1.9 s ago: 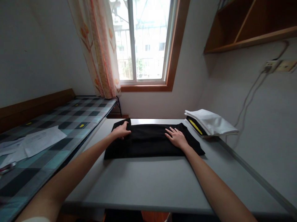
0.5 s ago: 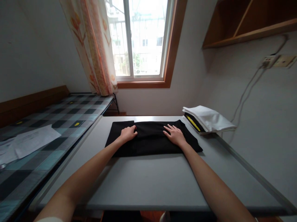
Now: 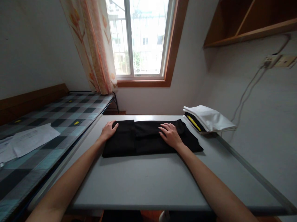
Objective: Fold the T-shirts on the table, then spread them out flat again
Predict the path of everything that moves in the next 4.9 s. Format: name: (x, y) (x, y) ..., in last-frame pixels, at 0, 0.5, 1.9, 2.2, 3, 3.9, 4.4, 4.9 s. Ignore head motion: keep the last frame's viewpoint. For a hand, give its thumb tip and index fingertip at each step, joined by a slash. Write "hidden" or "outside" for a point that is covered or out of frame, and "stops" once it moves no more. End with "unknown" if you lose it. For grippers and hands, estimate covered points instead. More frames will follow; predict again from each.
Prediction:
left hand: (117, 124)/(116, 121) (118, 126)/(119, 125) (118, 129)/(119, 131) (118, 129)/(120, 131) (123, 134)/(123, 128) (124, 129)/(127, 123) (128, 129)/(135, 123) (129, 132)/(130, 128)
right hand: (160, 133)/(157, 129) (136, 134)/(136, 134) (131, 134)/(136, 137) (132, 130)/(137, 135) (130, 131)/(131, 125) (126, 137)/(127, 130) (130, 132)/(130, 131) (132, 134)/(133, 134)

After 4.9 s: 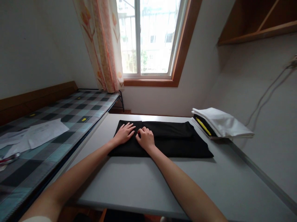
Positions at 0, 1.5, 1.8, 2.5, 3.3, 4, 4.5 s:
black T-shirt with pink lettering: (158, 139) (157, 139) (157, 139) (155, 139) (145, 137) (143, 137) (143, 138)
left hand: (134, 132)/(136, 127) (130, 136)/(130, 131) (145, 143)/(147, 135) (145, 142)/(147, 138) (156, 155)/(159, 147) (153, 150)/(152, 150) (153, 149)/(153, 136)
right hand: (138, 134)/(138, 134) (189, 132)/(196, 131) (187, 132)/(193, 134) unknown

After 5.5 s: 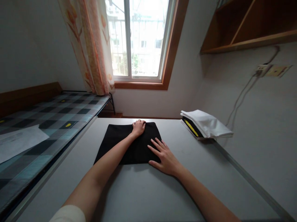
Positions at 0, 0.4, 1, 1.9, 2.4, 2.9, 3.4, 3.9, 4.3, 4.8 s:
black T-shirt with pink lettering: (132, 144) (132, 144) (132, 143) (134, 143) (159, 144) (147, 145) (144, 145) (144, 145) (144, 144) (154, 139)
left hand: (145, 124)/(146, 123) (147, 123)/(151, 123) (153, 135)/(152, 125) (123, 128)/(125, 123) (139, 153)/(144, 143) (135, 125)/(140, 125) (136, 135)/(132, 125) (133, 134)/(134, 130) (131, 127)/(131, 123) (136, 133)/(136, 131)
right hand: (150, 162)/(147, 146) (150, 157)/(146, 147) (158, 150)/(158, 139) (154, 133)/(154, 137) (176, 140)/(178, 139) (163, 123)/(158, 120) (145, 139)/(144, 131) (145, 142)/(144, 134) (152, 150)/(155, 141) (170, 131)/(170, 127)

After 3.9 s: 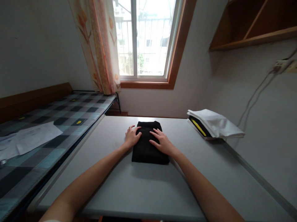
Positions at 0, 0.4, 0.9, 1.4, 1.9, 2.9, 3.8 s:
black T-shirt with pink lettering: (150, 142) (150, 142) (160, 137) stops
left hand: (140, 132)/(140, 127) (137, 125)/(137, 121) (142, 131)/(142, 129) (155, 127)/(156, 123) (153, 130)/(153, 123) (159, 141)/(161, 130) (163, 144)/(165, 141)
right hand: (151, 140)/(150, 132) (159, 147)/(161, 139) (176, 130)/(176, 125) (164, 135)/(164, 128) unknown

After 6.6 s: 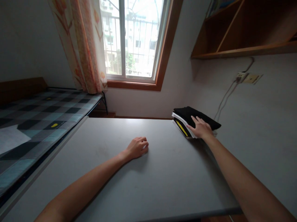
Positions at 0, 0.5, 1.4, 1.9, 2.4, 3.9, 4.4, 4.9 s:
black T-shirt with pink lettering: (196, 118) (195, 118) (196, 120) (196, 120) (196, 120) (196, 118) (197, 109) (159, 116)
left hand: (147, 146)/(147, 148) (147, 147)/(147, 148) (139, 140)/(135, 130) (133, 136)/(130, 128) unknown
right hand: (188, 124)/(192, 116) (191, 127)/(190, 121) (156, 134)/(156, 131) (149, 139)/(151, 131) unknown

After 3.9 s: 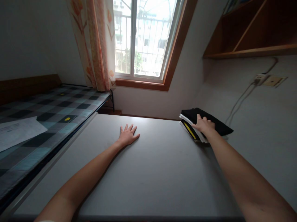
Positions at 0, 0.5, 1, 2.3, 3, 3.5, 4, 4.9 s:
black T-shirt with pink lettering: (207, 121) (208, 112) (169, 116) (162, 133) (155, 136) (146, 139) (159, 140) (154, 125)
right hand: (189, 124)/(198, 115) (215, 113)/(217, 110) (170, 121)/(169, 115) (163, 138)/(160, 132) (161, 132)/(158, 132) (151, 113)/(151, 116) (175, 107)/(174, 112) unknown

